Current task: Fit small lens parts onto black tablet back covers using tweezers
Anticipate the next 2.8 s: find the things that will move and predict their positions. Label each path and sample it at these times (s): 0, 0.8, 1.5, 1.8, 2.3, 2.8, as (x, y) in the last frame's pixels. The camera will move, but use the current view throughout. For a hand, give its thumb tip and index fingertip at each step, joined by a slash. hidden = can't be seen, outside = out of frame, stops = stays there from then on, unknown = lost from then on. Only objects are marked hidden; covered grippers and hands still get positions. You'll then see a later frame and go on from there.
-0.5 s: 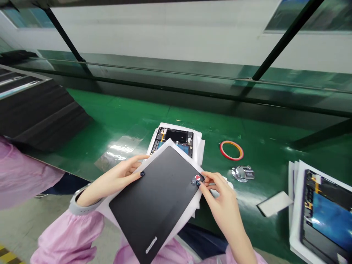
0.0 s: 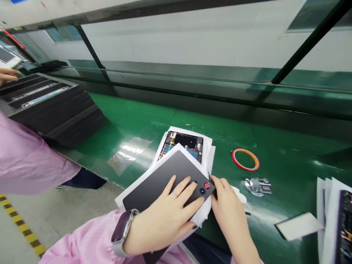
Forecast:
black tweezers: (228, 197) (257, 217) (237, 214) (239, 216) (245, 203) (240, 194)
left hand: (196, 221)/(205, 199) (198, 220)/(203, 194) (199, 214)/(205, 190) (199, 212)/(205, 189) (205, 219)/(206, 188) (206, 215)/(207, 185)
right hand: (212, 186)/(208, 180) (255, 205)/(238, 203) (215, 201)/(212, 195) (220, 206)/(216, 199) (222, 195)/(224, 192) (220, 187)/(222, 187)

